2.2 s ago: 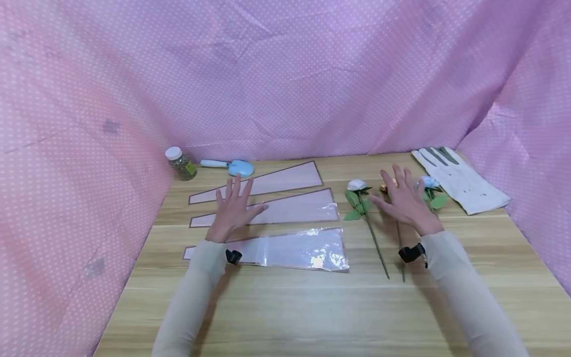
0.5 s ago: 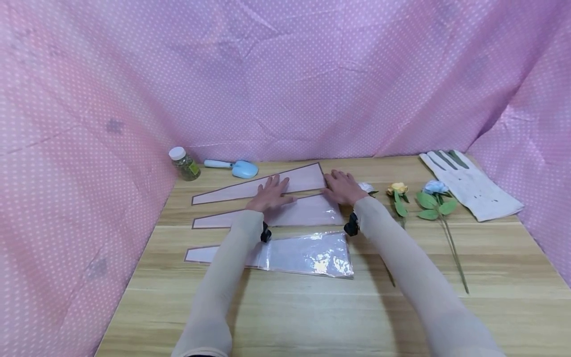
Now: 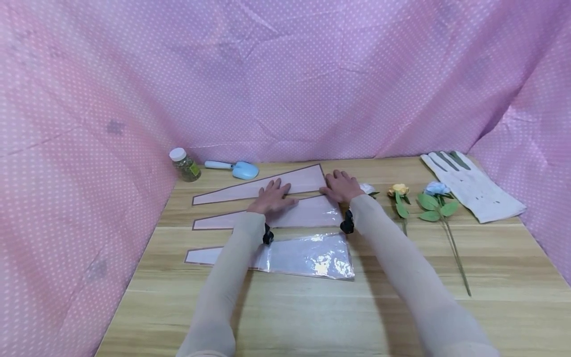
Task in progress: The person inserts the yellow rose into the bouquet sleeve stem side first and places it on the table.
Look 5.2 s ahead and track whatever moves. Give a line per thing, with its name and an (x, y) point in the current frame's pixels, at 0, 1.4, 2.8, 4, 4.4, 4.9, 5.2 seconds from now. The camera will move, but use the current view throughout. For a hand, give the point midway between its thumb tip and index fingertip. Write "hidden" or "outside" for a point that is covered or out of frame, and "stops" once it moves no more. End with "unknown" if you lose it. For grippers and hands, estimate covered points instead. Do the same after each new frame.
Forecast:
left hand: (291, 193) (292, 193) (298, 172) (300, 179) stops
right hand: (323, 184) (312, 165) (304, 158) (301, 169) (306, 172) (310, 175) (310, 176)

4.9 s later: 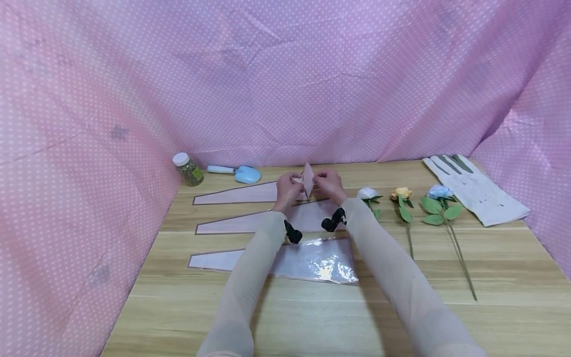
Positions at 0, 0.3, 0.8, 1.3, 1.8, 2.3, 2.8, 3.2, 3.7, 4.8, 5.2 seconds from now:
right hand: (312, 178) (312, 179) (313, 179) (315, 181) (317, 182) (325, 174) (353, 177) (371, 187) (381, 208) (379, 238) (382, 233)

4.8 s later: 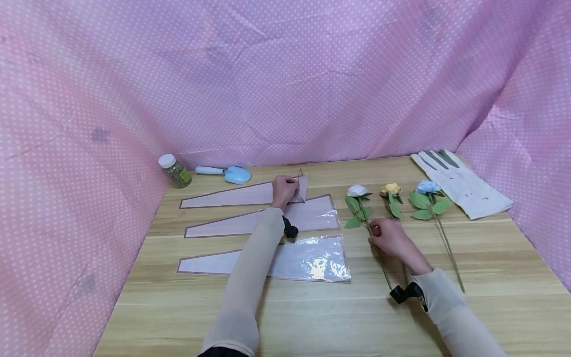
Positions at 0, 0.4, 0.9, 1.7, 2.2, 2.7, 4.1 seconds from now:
white artificial rose: (368, 223) (366, 221) (370, 203) (383, 185) (382, 180) (382, 178) (364, 164)
right hand: (370, 235) (372, 230) (371, 212) (373, 190) (372, 183) (372, 178) (349, 163)

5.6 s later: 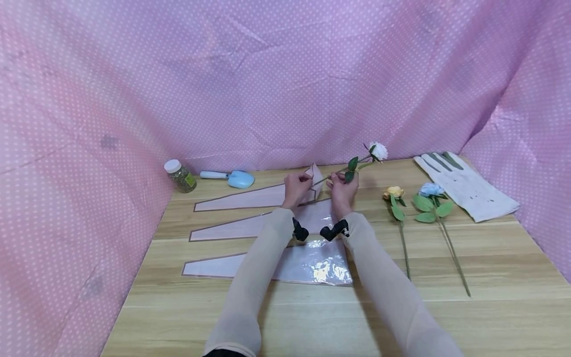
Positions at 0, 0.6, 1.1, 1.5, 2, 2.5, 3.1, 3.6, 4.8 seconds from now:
white artificial rose: (342, 172) (339, 173) (329, 176) (326, 176) (327, 176) (323, 178) (317, 180) (317, 180) (319, 187)

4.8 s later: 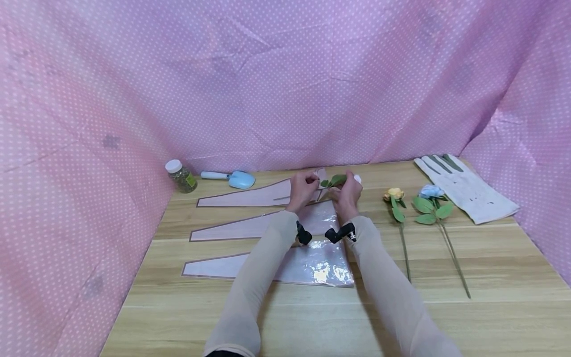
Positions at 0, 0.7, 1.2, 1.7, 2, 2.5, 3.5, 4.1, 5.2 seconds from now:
right hand: (342, 172) (354, 174) (341, 191) (340, 179) (343, 176) (339, 176) (336, 171) (338, 171) (344, 168)

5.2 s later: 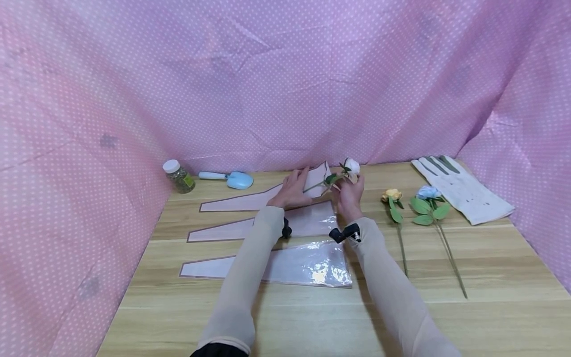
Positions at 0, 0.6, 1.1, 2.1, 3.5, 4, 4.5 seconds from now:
white artificial rose: (320, 184) (314, 184) (313, 185) (313, 182) (300, 187) stops
right hand: (342, 169) (341, 166) (345, 163) (348, 160) (330, 172) stops

